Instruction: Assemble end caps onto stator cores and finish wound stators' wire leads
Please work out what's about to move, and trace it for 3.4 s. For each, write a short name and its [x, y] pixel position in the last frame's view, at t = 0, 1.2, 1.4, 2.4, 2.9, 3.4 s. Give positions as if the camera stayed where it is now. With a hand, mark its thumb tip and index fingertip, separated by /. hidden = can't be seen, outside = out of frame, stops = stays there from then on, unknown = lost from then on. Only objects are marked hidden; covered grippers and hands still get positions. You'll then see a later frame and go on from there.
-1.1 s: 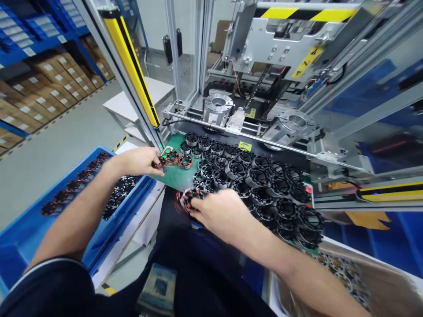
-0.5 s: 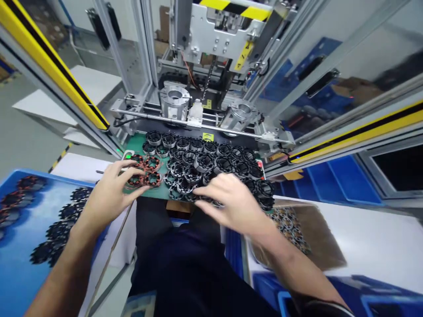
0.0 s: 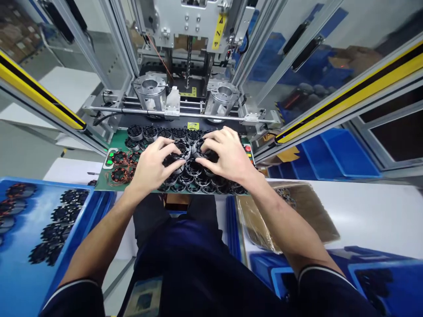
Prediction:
silver stator core with black end caps: [206, 151] [180, 163] [178, 162] [229, 84] [222, 93] [177, 97]
silver stator core with black end caps: [174, 158] [164, 182] [161, 177] [152, 166] [148, 158] [150, 163]
left hand: [181, 159]/[178, 156] [166, 188]/[158, 187] [161, 182]/[153, 186] [148, 170]/[144, 158] [136, 160]/[143, 146] [133, 161]/[143, 139]
right hand: [195, 158]/[202, 152] [180, 175]/[176, 149] [179, 173]/[174, 150] [224, 97]/[223, 81] [220, 110]/[222, 81] [150, 135]/[141, 132]

